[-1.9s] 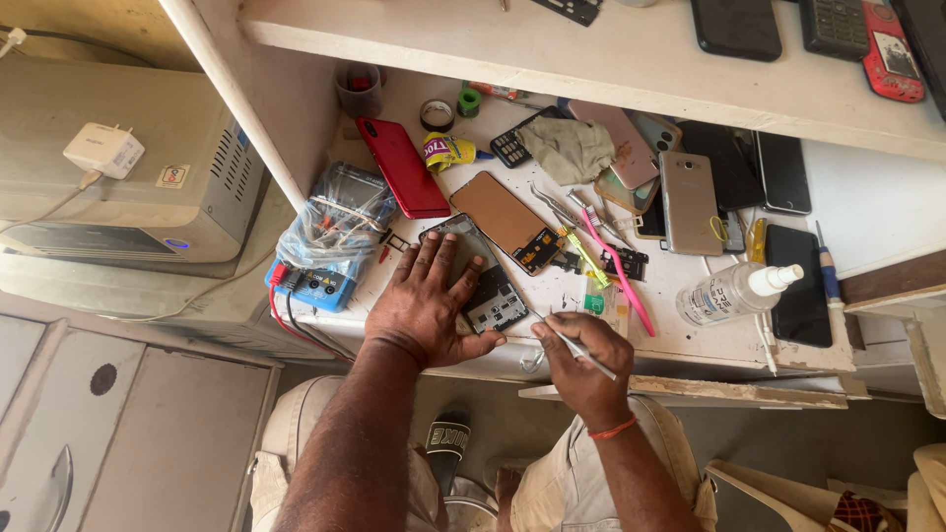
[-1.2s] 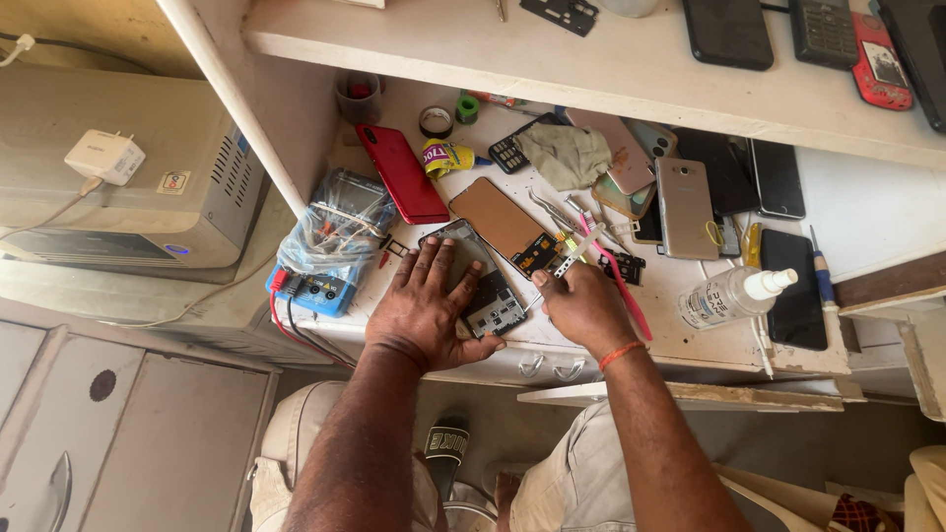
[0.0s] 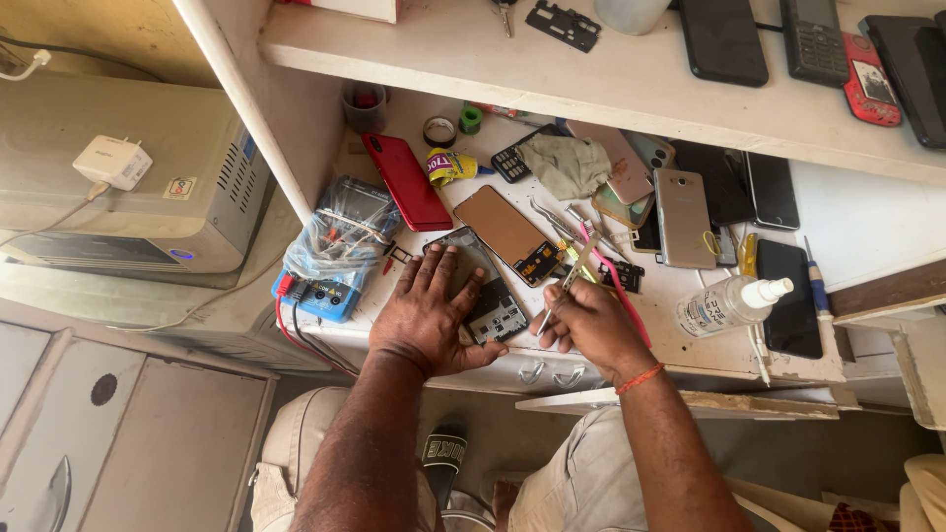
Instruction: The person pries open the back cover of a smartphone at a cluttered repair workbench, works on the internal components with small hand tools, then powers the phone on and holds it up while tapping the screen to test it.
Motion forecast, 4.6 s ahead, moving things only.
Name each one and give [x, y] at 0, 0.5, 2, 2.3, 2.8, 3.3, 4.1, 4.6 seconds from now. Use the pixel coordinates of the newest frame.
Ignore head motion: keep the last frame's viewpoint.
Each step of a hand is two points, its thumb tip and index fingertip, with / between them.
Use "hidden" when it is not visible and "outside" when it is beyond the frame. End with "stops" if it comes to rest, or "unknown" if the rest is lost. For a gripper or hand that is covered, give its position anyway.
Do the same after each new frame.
black touchscreen smartphone in a clear case: hidden hidden outside outside outside [526, 220] [543, 294] [550, 297]
thin metal blade tool: [569, 282] [592, 276] [505, 286] stops
left hand: [502, 351]/[478, 269] [503, 350]/[476, 268] [488, 334]/[463, 266] [490, 335]/[464, 264] [493, 342]/[468, 267] [490, 341]/[469, 264] stops
right hand: [553, 287]/[546, 306] [577, 276]/[561, 288] [541, 272]/[535, 264] [544, 222]/[547, 213] outside [523, 251]/[520, 207] [527, 350]/[545, 272] [554, 350]/[554, 274]

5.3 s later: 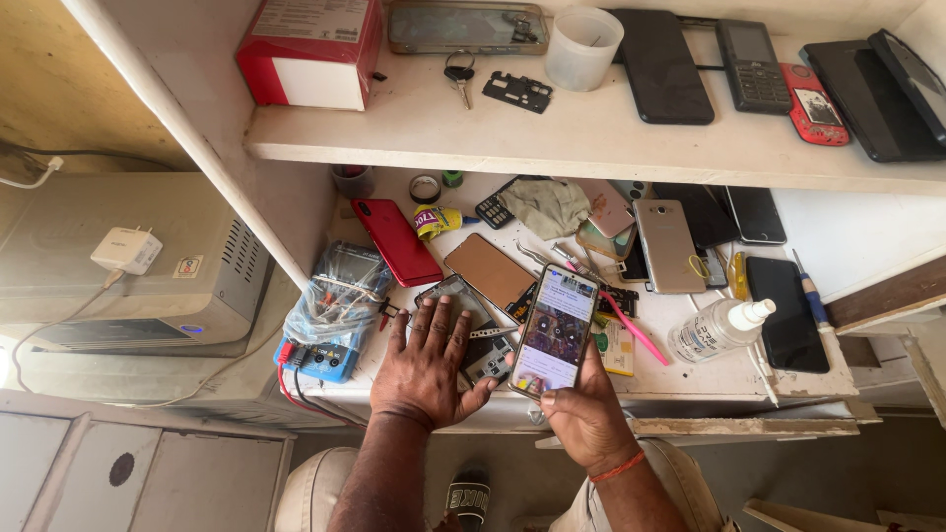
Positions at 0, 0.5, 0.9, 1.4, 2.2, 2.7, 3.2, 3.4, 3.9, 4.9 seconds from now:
black touchscreen smartphone in a clear case: [554, 334] [553, 340] [560, 344] [559, 325] [571, 313] stops
right hand: [551, 401]/[555, 317] [557, 390]/[553, 317] [574, 376]/[556, 326] [549, 379]/[559, 312] [570, 367]/[578, 293] [576, 357]/[577, 296] [597, 325]/[578, 296] [582, 359]/[576, 297] [574, 367]/[574, 301] [591, 346]/[576, 301]

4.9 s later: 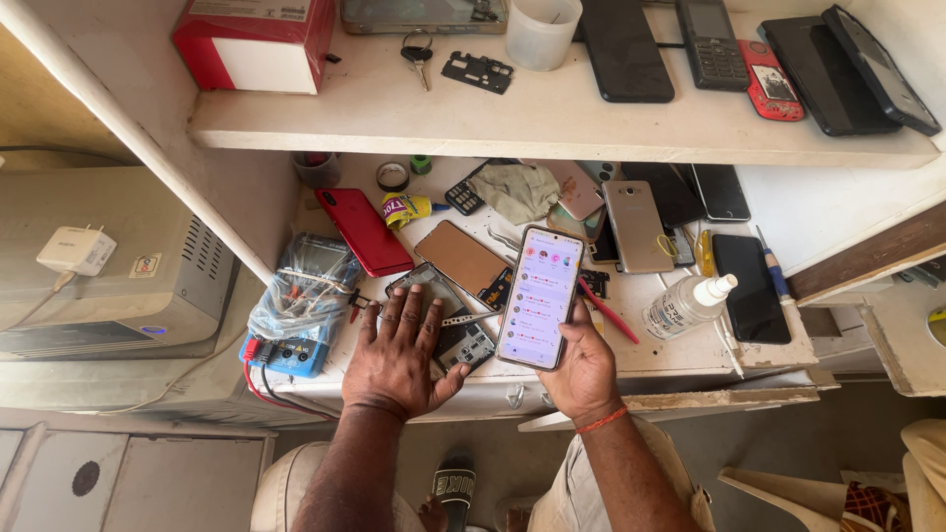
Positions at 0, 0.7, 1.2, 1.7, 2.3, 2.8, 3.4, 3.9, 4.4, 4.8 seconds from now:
black touchscreen smartphone in a clear case: [541, 297] [541, 297] [541, 298] [543, 299] [543, 298] [544, 299] [544, 302] [588, 286] [639, 259] [607, 156]
right hand: [566, 329]/[550, 285] [565, 317]/[551, 283] [569, 329]/[554, 284] [567, 335]/[551, 283] [563, 338]/[551, 283] [553, 346]/[550, 285] [553, 340]/[549, 282] [639, 291]/[577, 260] [700, 282]/[629, 222] [690, 136]/[595, 135]

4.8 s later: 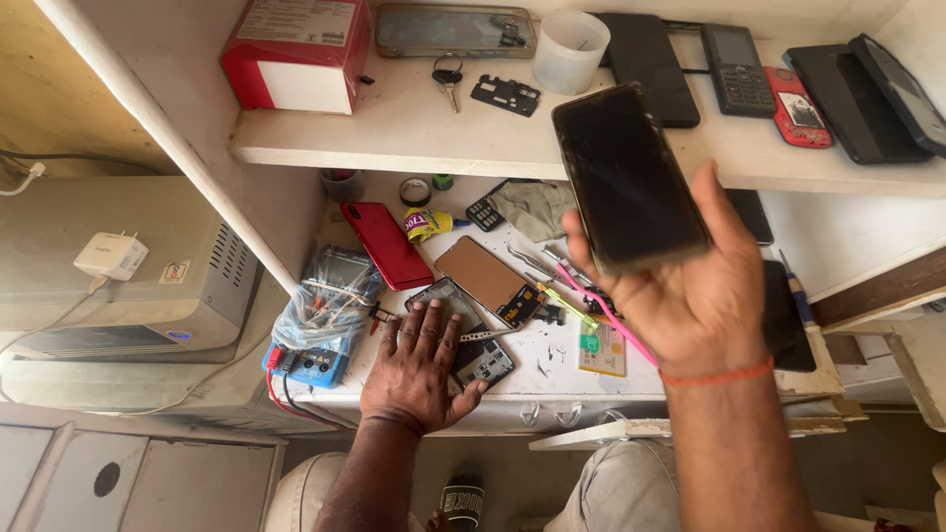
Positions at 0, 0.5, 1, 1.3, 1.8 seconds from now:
black touchscreen smartphone in a clear case: [630, 177] [599, 148] [590, 131] stops
thin metal blade tool: [488, 334] [488, 334] [488, 334] [476, 336] [568, 325]
right hand: [715, 162]/[620, 158] [645, 210]/[622, 188] [562, 278]/[558, 270] [491, 347]/[483, 329] [559, 337]/[563, 322]

